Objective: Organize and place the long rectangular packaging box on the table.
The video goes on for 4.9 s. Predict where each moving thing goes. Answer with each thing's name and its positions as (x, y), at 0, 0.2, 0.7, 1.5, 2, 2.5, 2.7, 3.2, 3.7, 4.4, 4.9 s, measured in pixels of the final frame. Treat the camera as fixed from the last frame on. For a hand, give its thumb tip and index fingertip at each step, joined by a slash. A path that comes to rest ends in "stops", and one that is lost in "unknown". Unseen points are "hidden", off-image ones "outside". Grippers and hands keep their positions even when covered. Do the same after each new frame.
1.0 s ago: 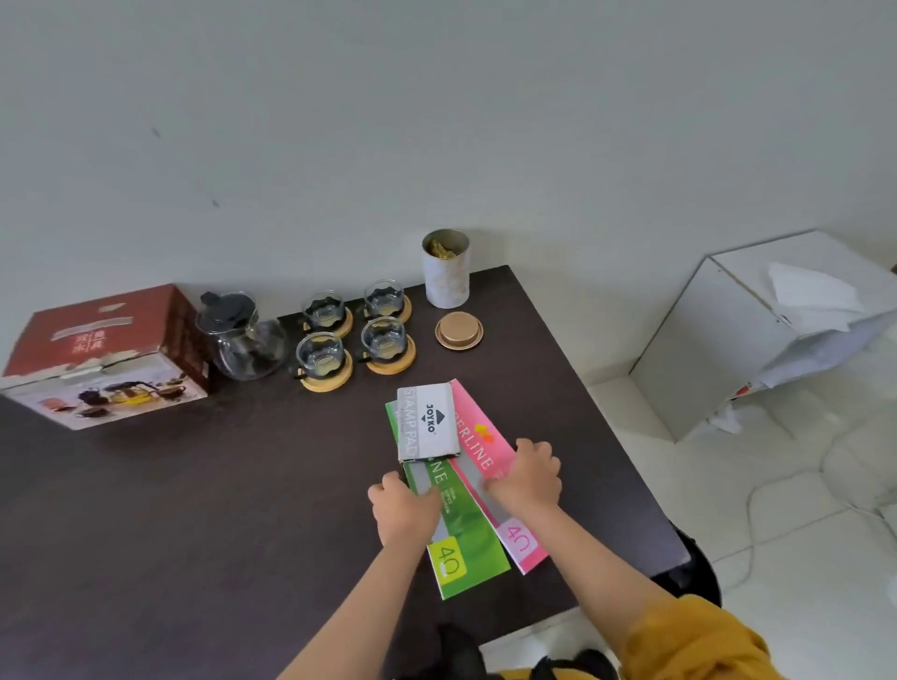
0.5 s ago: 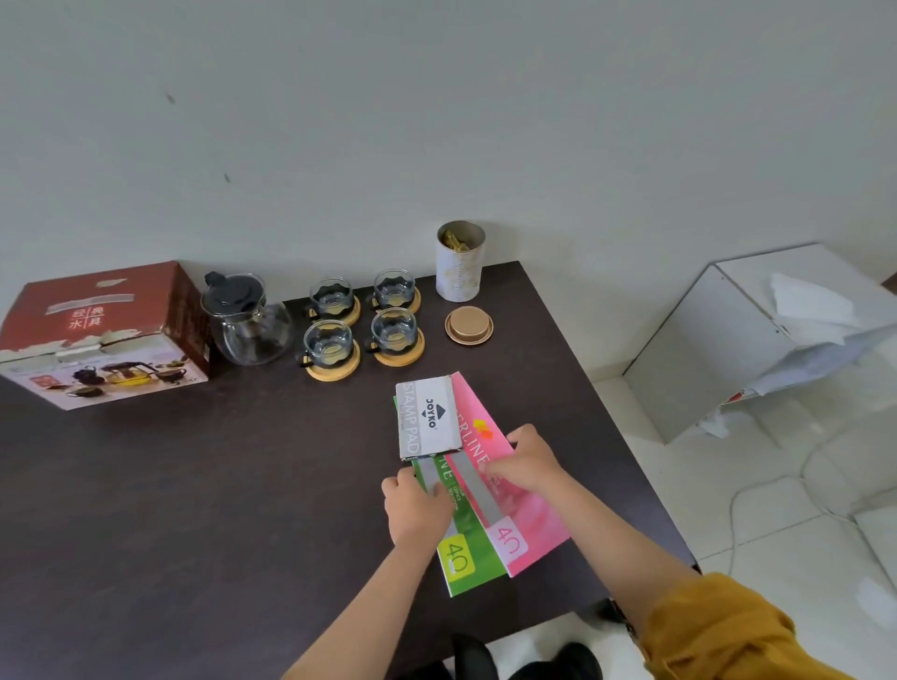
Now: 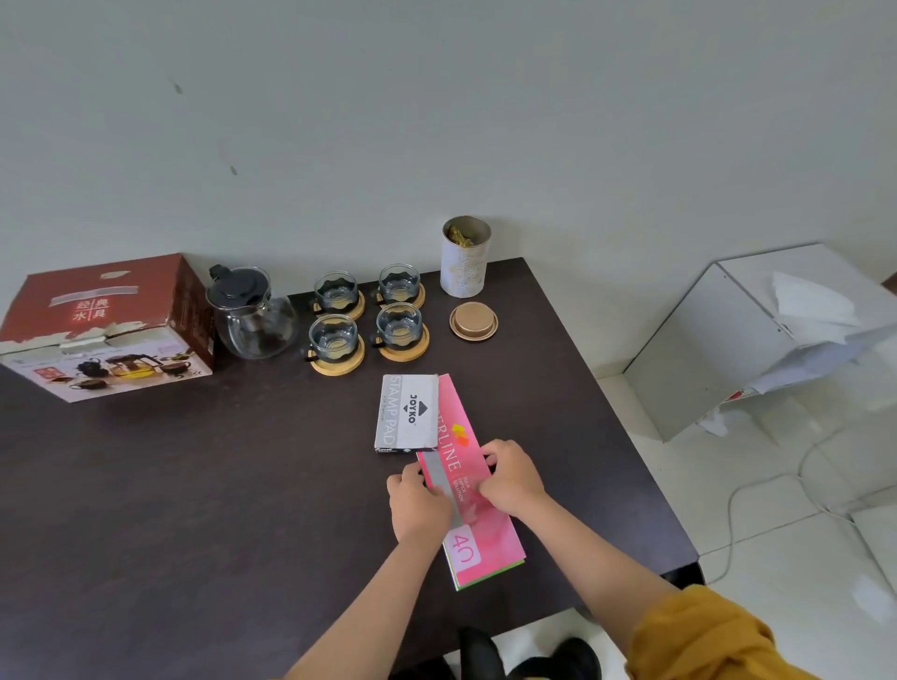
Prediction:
long pink Paperline pack: (467, 481) (466, 483) (464, 485) (463, 489) (463, 489) (469, 482) (503, 459) (558, 357) (539, 324) (534, 321) (542, 311)
long green Paperline pack: (491, 575) hidden hidden hidden hidden hidden hidden hidden hidden (565, 334) (567, 313)
grey Joyko stamp pad box: (408, 412) (408, 412) (407, 412) (430, 400) (432, 400) (446, 395) (489, 375) (546, 286) (521, 264) stops
left hand: (433, 491)/(425, 471) (433, 493)/(426, 470) (408, 445)/(357, 440) (420, 431)/(417, 426) (420, 430)/(423, 425) (426, 428)/(436, 413) (469, 400)/(465, 388) (529, 308)/(534, 298) (513, 286)/(515, 278) (518, 286)/(513, 276) (536, 355)/(512, 348)
right hand: (476, 483)/(476, 456) (474, 486)/(478, 456) (462, 435)/(478, 420) (463, 417)/(465, 419) (448, 408)/(454, 408) (456, 402)/(468, 390) (496, 382)/(502, 374) (549, 299)/(548, 301) (523, 277)/(528, 281) (524, 267)/(527, 275) (588, 342)/(576, 340)

